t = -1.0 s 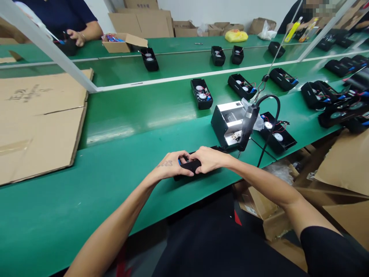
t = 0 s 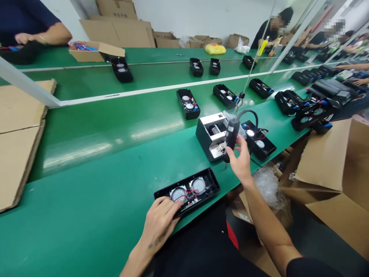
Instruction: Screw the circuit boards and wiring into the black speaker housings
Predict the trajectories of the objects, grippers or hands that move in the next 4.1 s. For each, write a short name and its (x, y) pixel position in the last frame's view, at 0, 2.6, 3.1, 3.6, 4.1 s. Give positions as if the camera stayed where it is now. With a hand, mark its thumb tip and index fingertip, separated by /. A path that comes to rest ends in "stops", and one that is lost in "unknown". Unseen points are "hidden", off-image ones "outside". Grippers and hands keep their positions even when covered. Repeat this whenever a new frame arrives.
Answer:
black speaker housing: (187, 194) (183, 185) (173, 192) stops
black electric screwdriver: (232, 137) (194, 203) (263, 128) (239, 139) (238, 171)
left hand: (177, 210)/(182, 204) (177, 202)/(179, 204) (165, 213)/(166, 209) (195, 203)/(187, 189) (190, 196)/(187, 196)
right hand: (229, 147)/(237, 135) (169, 211)/(174, 201) (243, 125)/(245, 124) (224, 143)/(228, 138) (209, 176)/(213, 166)

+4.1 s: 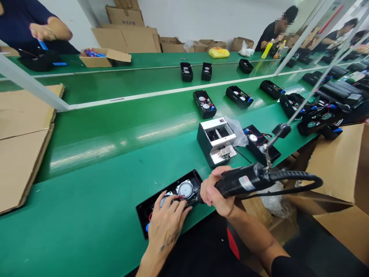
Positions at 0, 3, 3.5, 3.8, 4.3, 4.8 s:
black speaker housing: (171, 202) (151, 171) (125, 122) stops
black speaker housing: hidden outside outside outside (109, 247) (175, 211)
black electric screwdriver: (238, 182) (227, 151) stops
left hand: (188, 204)/(186, 203) (161, 185)/(160, 189) (148, 173)/(150, 169) outside (168, 218)/(167, 201) (152, 226)/(154, 220)
right hand: (206, 187)/(211, 177) (204, 188)/(204, 181) unknown

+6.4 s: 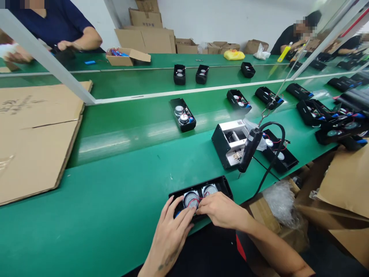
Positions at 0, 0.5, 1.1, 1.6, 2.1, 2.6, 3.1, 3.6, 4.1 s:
black speaker housing: (201, 199) (201, 196) (200, 191) (200, 188) (202, 191) (206, 202) (207, 193) (205, 192) (200, 195)
black electric screwdriver: (250, 149) (250, 149) (250, 149) (250, 149) (250, 149) (249, 148) (284, 144) (262, 163) (231, 194)
left hand: (188, 218)/(195, 208) (189, 216)/(195, 207) (191, 202)/(190, 184) (193, 200)/(189, 183) (192, 207)/(189, 190) (191, 216)/(196, 211) (196, 204)/(198, 197) (200, 206)/(197, 197) (197, 204)/(198, 198)
right hand: (205, 210)/(196, 215) (208, 217)/(200, 216) (197, 201)/(193, 190) (195, 200)/(191, 189) (199, 200)/(190, 184) (240, 157)/(248, 150) (263, 138)/(265, 135) (241, 168)/(239, 156) (198, 202)/(204, 187)

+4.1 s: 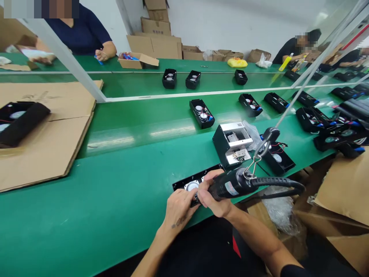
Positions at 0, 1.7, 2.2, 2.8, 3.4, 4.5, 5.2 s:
black speaker housing: (199, 185) (194, 191) (194, 192) stops
black electric screwdriver: (228, 185) (282, 157) (255, 137) (271, 185) (250, 186) (272, 194) (251, 190)
left hand: (196, 197)/(197, 192) (188, 206)/(190, 198) (199, 210)/(199, 198) (204, 199)/(204, 198) (204, 200)/(203, 199) (205, 200)/(207, 202) (203, 200)/(204, 193)
right hand: (198, 191)/(204, 180) (249, 154)/(254, 145) (240, 144)/(244, 141) (243, 189)/(244, 179) (223, 190)/(227, 182) (243, 198)/(245, 190) (225, 191)/(229, 183)

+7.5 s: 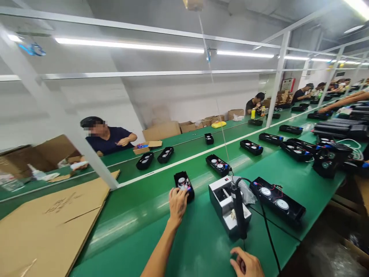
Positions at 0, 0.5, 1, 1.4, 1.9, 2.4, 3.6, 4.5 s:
black speaker housing: hidden outside outside outside outside (185, 270) (196, 275) (197, 272)
left hand: (186, 194)/(189, 193) outside outside outside outside outside outside outside/(202, 262)

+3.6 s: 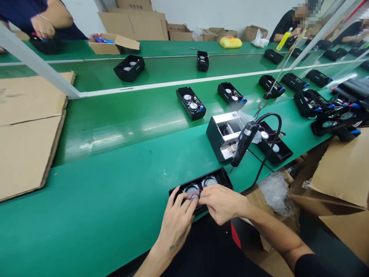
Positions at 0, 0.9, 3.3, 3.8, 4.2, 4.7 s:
black speaker housing: (201, 193) (199, 180) (195, 182) (195, 181) (197, 182) (192, 184)
black electric screwdriver: (244, 143) (244, 143) hidden (222, 184) (211, 200) (236, 188)
left hand: (189, 209)/(198, 199) (192, 195)/(192, 175) (193, 195)/(196, 187) (194, 196)/(196, 190) (190, 198)/(193, 197) (188, 200)/(190, 192)
right hand: (209, 211)/(201, 208) (195, 192)/(190, 182) unknown

